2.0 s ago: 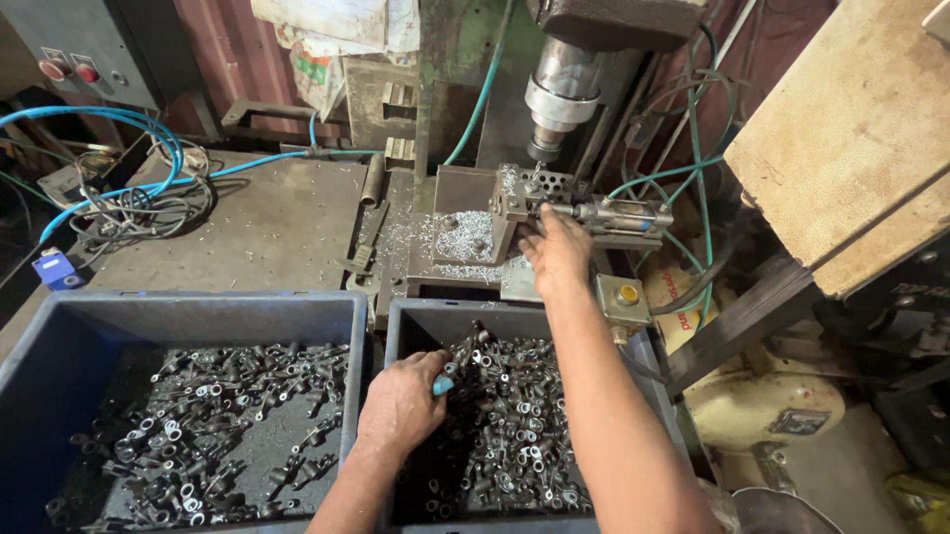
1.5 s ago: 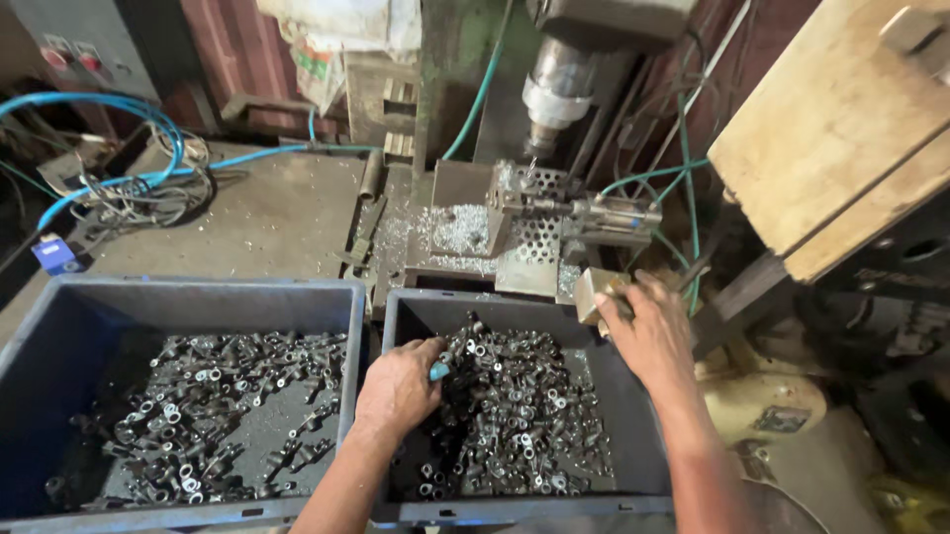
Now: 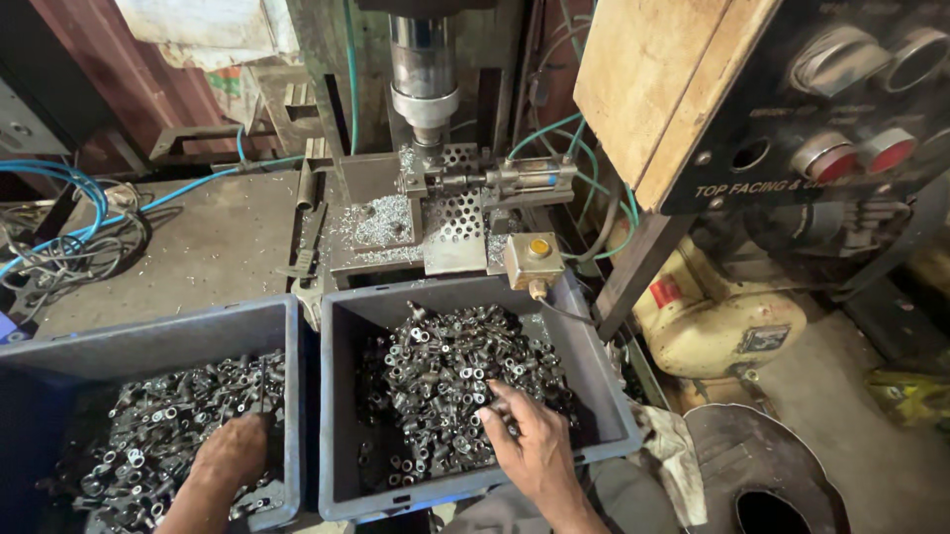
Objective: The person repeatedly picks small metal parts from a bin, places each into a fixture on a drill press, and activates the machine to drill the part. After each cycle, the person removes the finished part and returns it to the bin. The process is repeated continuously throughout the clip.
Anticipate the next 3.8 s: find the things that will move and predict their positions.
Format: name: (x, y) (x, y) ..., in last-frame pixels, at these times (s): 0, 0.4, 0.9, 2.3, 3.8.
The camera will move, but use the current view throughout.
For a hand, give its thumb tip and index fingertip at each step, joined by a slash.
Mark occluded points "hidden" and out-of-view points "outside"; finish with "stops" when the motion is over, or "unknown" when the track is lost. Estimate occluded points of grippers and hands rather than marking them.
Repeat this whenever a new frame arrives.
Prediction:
blue-handled screwdriver: (263, 403) (205, 398) (434, 415) (435, 413) (431, 190)
small metal eye fitting: hidden hidden (456, 431) (581, 339) (573, 339)
left hand: (258, 439)/(262, 437) (252, 416)/(227, 412) (442, 460)/(449, 405) (445, 435)/(440, 419) (401, 189)/(397, 195)
right hand: (485, 413)/(494, 384) (481, 415)/(488, 386) (471, 435)/(476, 392) (586, 353)/(590, 344) (575, 355)/(578, 347)

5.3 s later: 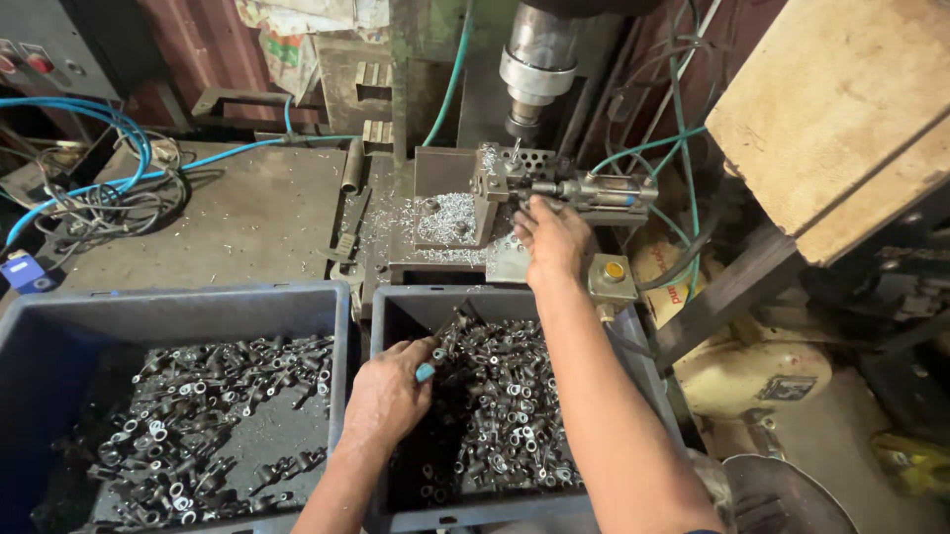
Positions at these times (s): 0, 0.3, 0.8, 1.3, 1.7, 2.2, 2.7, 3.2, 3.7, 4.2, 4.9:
blue-handled screwdriver: (427, 369) (430, 368) (434, 362) (387, 340) (287, 333) (282, 341) (273, 349) (346, 387) (461, 410) (455, 398) (459, 427)
small metal eye fitting: hidden hidden hidden hidden hidden hidden hidden (387, 378) (505, 428) (554, 402) (626, 361)
left hand: (428, 375)/(433, 342) (429, 373)/(434, 341) (430, 369)/(435, 339) (407, 336)/(398, 314) (291, 369)/(293, 368) (288, 375)/(290, 381) (284, 379)/(282, 388) (378, 412)/(364, 375) (493, 444)/(486, 419) (465, 428)/(442, 354) (469, 423)/(469, 402)
right hand: (536, 200)/(535, 199) (530, 187)/(527, 190) (605, 276)/(623, 267) (509, 440)/(526, 406) (504, 445)/(521, 413) (500, 444)/(519, 415) (496, 442)/(513, 414) (500, 443)/(516, 397) (510, 454)/(508, 417) (542, 409)/(545, 391) (621, 376)/(627, 367)

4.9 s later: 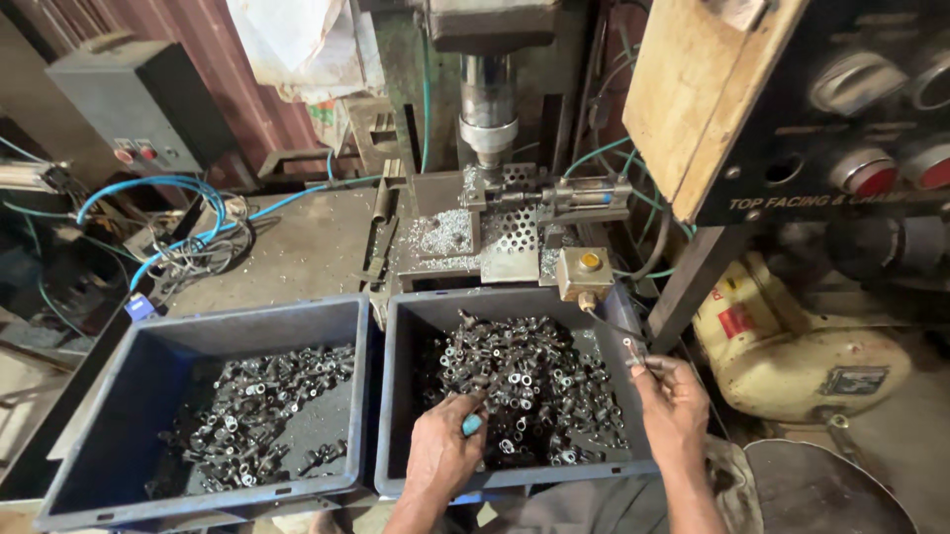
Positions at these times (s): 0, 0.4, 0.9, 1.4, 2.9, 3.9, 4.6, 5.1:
blue-handled screwdriver: (473, 420) (444, 326) (481, 205) (482, 207) (444, 364) (449, 351) (339, 406) (342, 408)
small metal eye fitting: (634, 353) (634, 352) (632, 355) (633, 355) (516, 204) (507, 195) stops
left hand: (481, 415)/(482, 397) (458, 324)/(452, 315) (457, 214)/(462, 208) (457, 205)/(459, 208) (447, 364)/(449, 344) (449, 356)/(451, 331) (327, 443)/(332, 439) (336, 442)/(340, 440)
right hand: (637, 370)/(643, 361) (635, 370)/(638, 362) (630, 377)/(633, 371) (627, 378)/(631, 370) (539, 203)/(542, 204) (539, 407)/(563, 356) (529, 419)/(540, 389) (528, 419)/(536, 392)

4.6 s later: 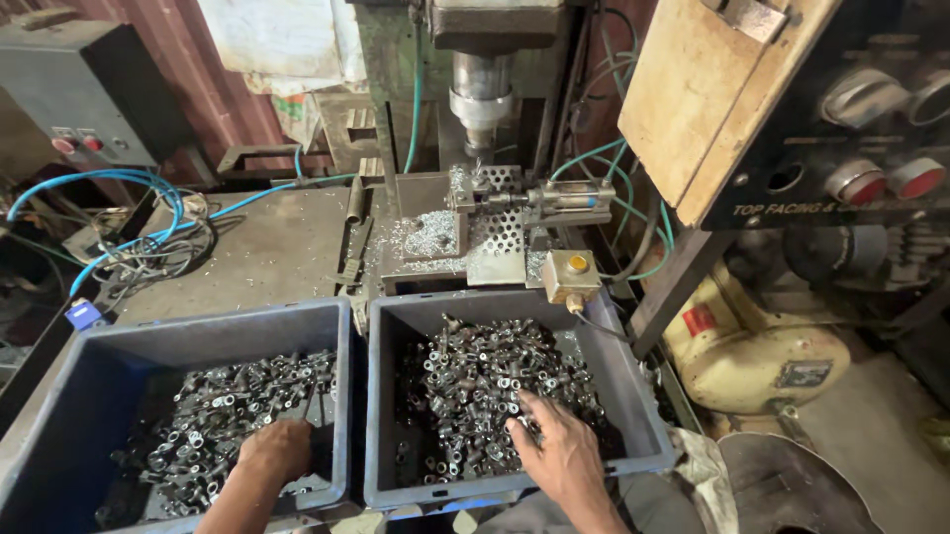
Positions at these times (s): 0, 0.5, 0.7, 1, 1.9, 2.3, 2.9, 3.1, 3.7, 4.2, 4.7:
blue-handled screwdriver: (309, 415) (312, 417) (315, 417) (316, 415) (308, 414) (386, 405) (453, 401) (444, 394) (443, 390) (436, 337) (469, 210)
small metal eye fitting: hidden hidden hidden hidden hidden (439, 414) (503, 415) (521, 408) (628, 355) (613, 356) (608, 358)
left hand: (297, 455)/(301, 450) (306, 453)/(310, 451) (311, 446)/(314, 444) (315, 450)/(318, 446) (319, 431)/(316, 428) (420, 416)/(417, 414) (488, 413)/(486, 416) (479, 406)/(476, 402) (466, 409)/(466, 394) (447, 348)/(437, 311) (450, 216)/(448, 213)
right hand: (513, 422)/(523, 392) (512, 422)/(519, 395) (511, 422)/(520, 395) (511, 421)/(520, 394) (508, 418)/(517, 393) (507, 432)/(516, 386) (506, 430)/(511, 411) (518, 419)/(523, 401) (617, 367)/(619, 349) (613, 374)/(614, 360) (613, 376)/(613, 370)

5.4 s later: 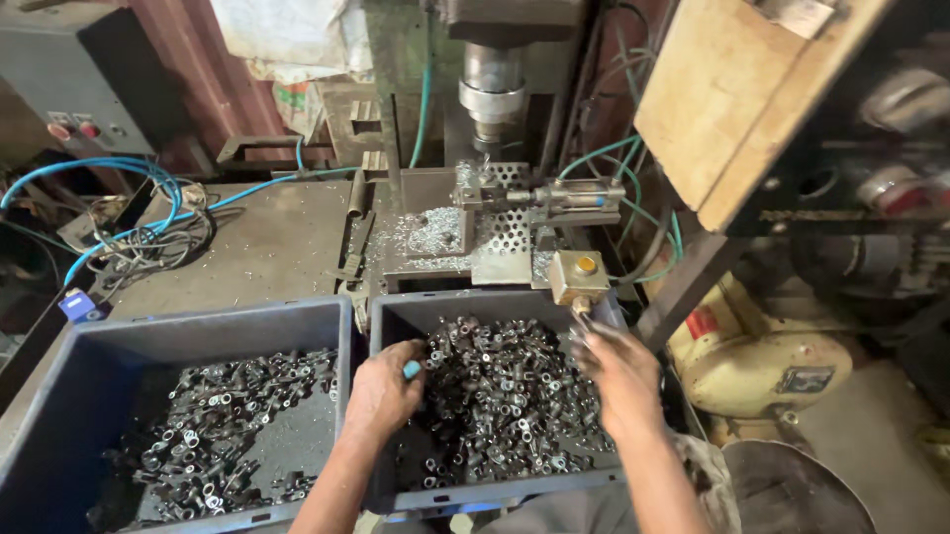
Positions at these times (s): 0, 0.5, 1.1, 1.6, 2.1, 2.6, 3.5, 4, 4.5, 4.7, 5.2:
blue-handled screwdriver: (414, 366) (428, 373) (430, 368) (429, 353) (223, 379) (199, 402) (215, 394) (230, 414) (365, 407) (479, 402) (482, 410)
small metal eye fitting: (580, 326) (504, 210) (501, 196) stops
small metal eye fitting: hidden hidden hidden hidden hidden hidden hidden hidden (411, 405) (521, 411) (525, 431)
left hand: (419, 367)/(420, 344) (428, 376)/(433, 351) (427, 373)/(431, 347) (437, 357)/(434, 335) (223, 397)/(219, 377) (217, 440)/(214, 440) (233, 430)/(231, 425) (239, 440)/(233, 428) (403, 414)/(394, 406) (515, 407)/(511, 413) (517, 420)/(514, 424)
right hand: (593, 338)/(591, 327) (521, 212)/(520, 212) (557, 268)/(569, 238) (543, 398)/(560, 366) (532, 425)/(544, 399) (536, 428)/(547, 403) (535, 424)/(545, 401) (528, 421)/(542, 398) (525, 432)/(535, 397) (531, 440)/(537, 393) (528, 439)/(529, 411)

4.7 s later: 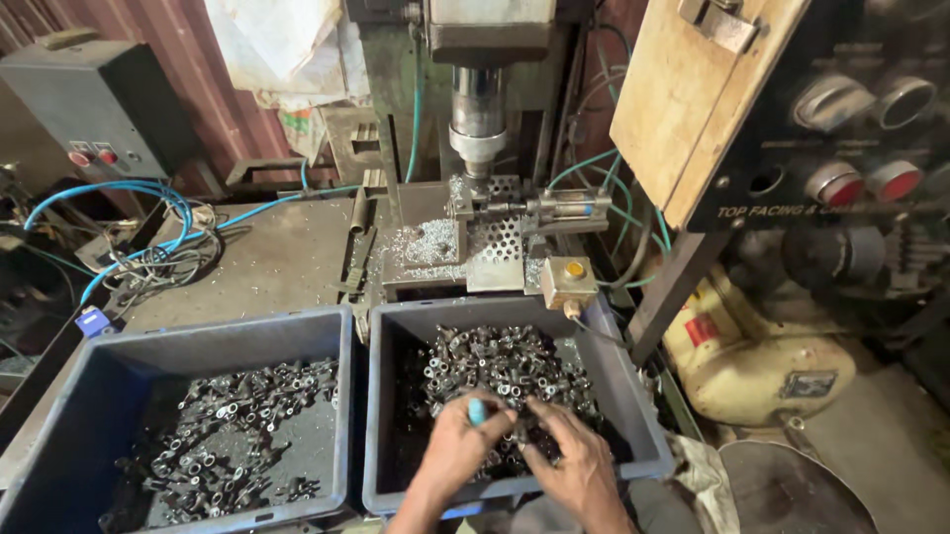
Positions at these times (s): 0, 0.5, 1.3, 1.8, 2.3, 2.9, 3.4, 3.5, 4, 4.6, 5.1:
blue-handled screwdriver: (477, 408) (480, 416) (472, 415) (436, 268) (475, 216) (424, 372) (428, 374) (429, 373) (430, 371) (433, 363) (434, 356)
small metal eye fitting: (518, 417) (523, 435) (592, 394) (600, 384) (581, 387) (538, 321) (504, 217) (502, 216) (499, 208) stops
left hand: (512, 413)/(508, 419) (514, 425)/(512, 430) (495, 422)/(490, 403) (443, 274)/(439, 255) (451, 221)/(450, 218) (428, 374)/(428, 354) (431, 371)/(432, 353) (433, 372)/(433, 354) (434, 371)/(435, 353) (434, 368)/(436, 348) (431, 365)/(431, 342)
right hand: (529, 446)/(534, 398) (526, 444)/(526, 416) (598, 387)/(592, 374) (592, 401)/(601, 375) (589, 405)/(588, 391) (558, 332)/(551, 325) (518, 220)/(520, 222) (515, 220)/(517, 221) (510, 213)/(512, 211) (571, 287)/(582, 263) (657, 330)/(578, 324)

